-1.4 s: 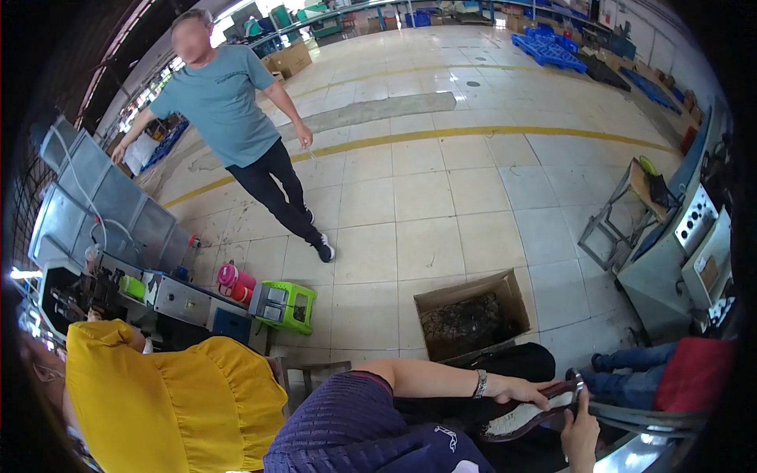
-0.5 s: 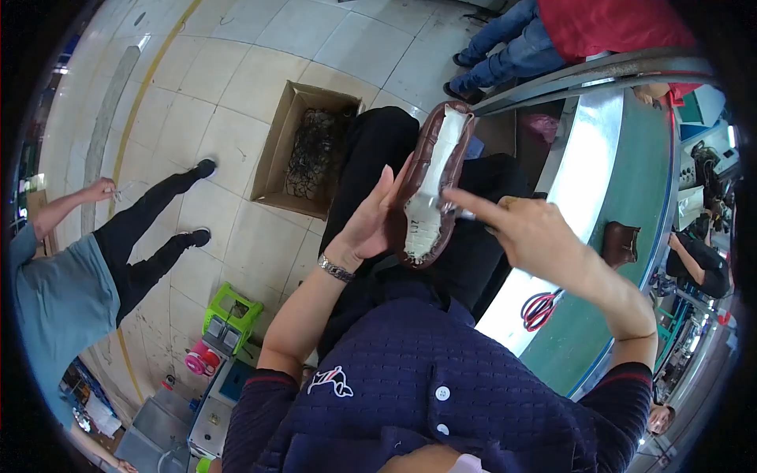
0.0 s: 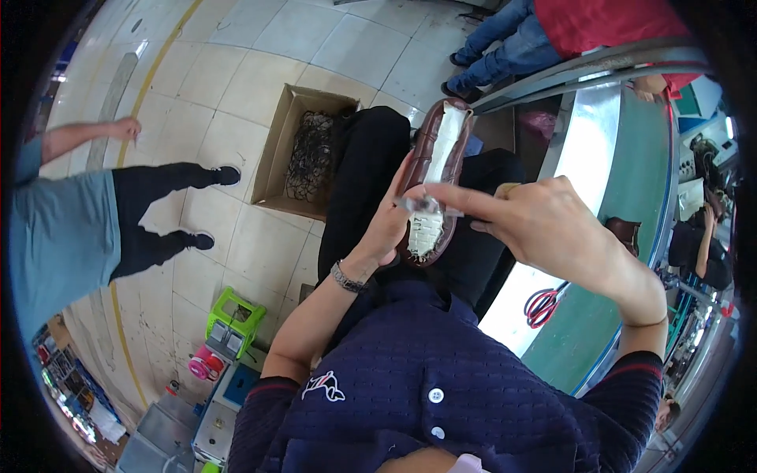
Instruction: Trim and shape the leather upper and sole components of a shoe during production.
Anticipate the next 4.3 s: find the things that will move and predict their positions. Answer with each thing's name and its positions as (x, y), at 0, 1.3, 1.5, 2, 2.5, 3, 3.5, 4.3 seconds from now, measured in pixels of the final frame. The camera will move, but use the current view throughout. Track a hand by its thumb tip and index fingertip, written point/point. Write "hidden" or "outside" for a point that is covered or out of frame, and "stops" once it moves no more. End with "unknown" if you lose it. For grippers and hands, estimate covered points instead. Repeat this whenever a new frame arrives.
brown leather ankle boot: (435, 180) (439, 176) (438, 185) (448, 197) (439, 240) (435, 254) (433, 236) (438, 244)
green-handled lasting pliers: (428, 207) (412, 232) (452, 187) (531, 264) (483, 288) (464, 289) (468, 282) (470, 288)
left hand: (424, 192)/(415, 156) (420, 267)/(434, 207) (421, 213)/(416, 152) (441, 257)/(431, 159) (450, 225)/(445, 203) (447, 232)/(441, 222) (440, 205)/(441, 204) (451, 212)/(446, 215)
right hand: (482, 228)/(438, 183) (468, 246)/(426, 205) (466, 217)/(452, 167) (506, 267)/(498, 259) (465, 274)/(456, 310) (448, 297)/(467, 322) (447, 278)/(455, 309) (447, 281)/(462, 320)

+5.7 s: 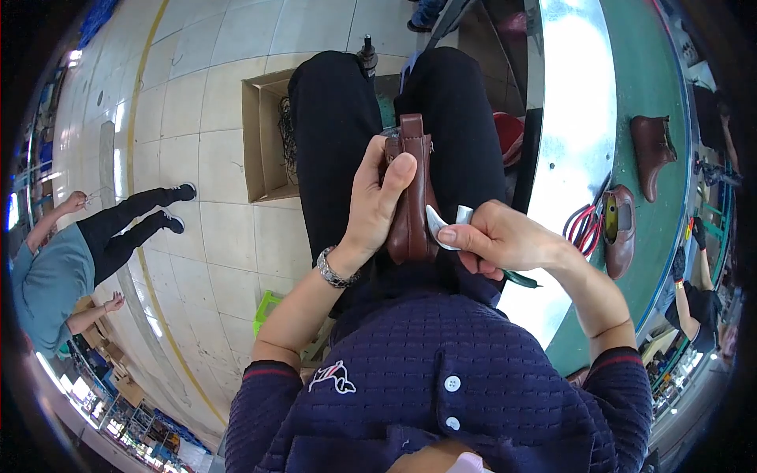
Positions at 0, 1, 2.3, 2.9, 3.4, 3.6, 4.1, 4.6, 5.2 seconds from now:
brown leather ankle boot: (413, 195) (462, 205) (460, 221) (452, 195) (510, 197) (562, 218) (561, 214) (561, 220) (564, 224)
green-handled lasting pliers: (464, 234) (563, 169) (574, 175) stops
left hand: (404, 152)/(411, 155) (398, 107)/(461, 164) (485, 227)/(482, 185) (480, 177)/(474, 159) (487, 246)/(511, 162) (488, 278)/(551, 221) (505, 249)/(543, 249) (503, 259)/(526, 260) (501, 261)/(524, 261)
right hand: (439, 229)/(479, 272) (561, 179)/(568, 163) (498, 199)/(508, 198) (480, 159)/(483, 158) (543, 176)/(538, 183) (624, 195)/(606, 201) (643, 195)/(618, 172) (579, 193)/(582, 193) (610, 216)/(607, 205)

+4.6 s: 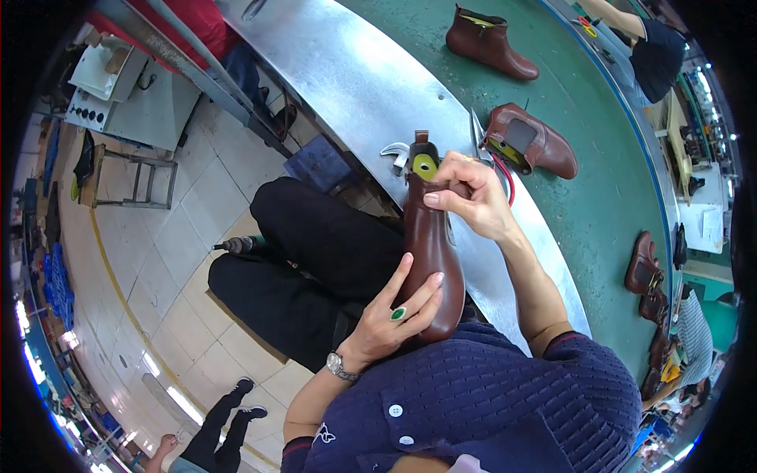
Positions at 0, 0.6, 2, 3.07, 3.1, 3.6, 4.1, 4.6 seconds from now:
brown leather ankle boot: (431, 246) (440, 242) (617, 246) (619, 282) (619, 282) hidden hidden hidden
brown leather ankle boot: (531, 142) (531, 142) (531, 142) (455, 268) (437, 260) (298, 268) (203, 306) (197, 319)
left hand: (423, 308)/(437, 296) (428, 306)/(442, 292) (398, 277)/(398, 253) (416, 307)/(446, 210) (405, 321)/(430, 218) (295, 318)/(299, 279) (249, 344)/(199, 320) (243, 335)/(183, 316)
right hand: (430, 202)/(435, 195) (474, 184)/(469, 173) (625, 232)/(643, 232) (496, 212)/(472, 218) (481, 201)/(459, 210) (459, 184)/(475, 157) (396, 103)/(416, 82) unknown

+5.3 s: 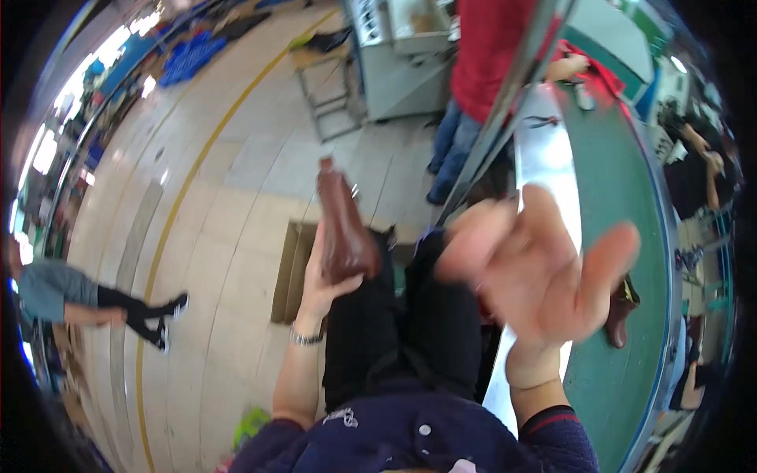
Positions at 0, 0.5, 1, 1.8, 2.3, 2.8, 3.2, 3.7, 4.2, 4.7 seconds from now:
green-handled lasting pliers: (537, 275) (538, 244) (545, 258) stops
brown leather ankle boot: (344, 227) (344, 235) (369, 261) (393, 295) (394, 297) (383, 306) (383, 314) (392, 323) (385, 327) (381, 327)
left hand: (364, 279)/(329, 215) (367, 292)/(324, 220) (352, 245)/(359, 230) (410, 296)/(386, 254) (397, 291)/(377, 257) (386, 296)/(366, 264) (373, 276)/(362, 246) (383, 274)/(374, 240) (380, 270)/(373, 229) (376, 276)/(364, 240)
right hand: (638, 221)/(539, 255) (546, 245)/(538, 249) (488, 254)/(484, 256) (433, 268)/(423, 244) (423, 258)/(405, 239) (406, 262)/(380, 245) (388, 266)/(367, 253) (392, 265)/(380, 259) (393, 265)/(380, 257) (387, 268)/(377, 260)

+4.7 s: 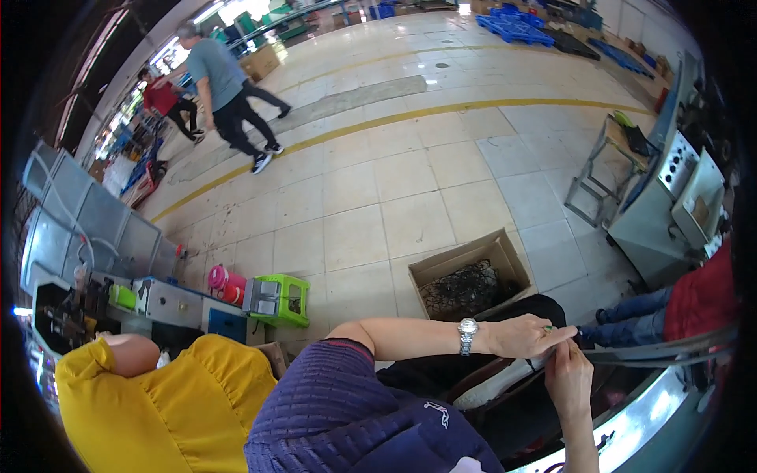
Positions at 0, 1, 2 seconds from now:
brown leather ankle boot: (503, 378) (498, 363) (569, 376)
left hand: (545, 349)/(574, 325) (477, 367)/(483, 332) (563, 349)/(554, 349)
right hand: (555, 354)/(558, 342) (531, 341)/(539, 336) (560, 410)/(568, 401)

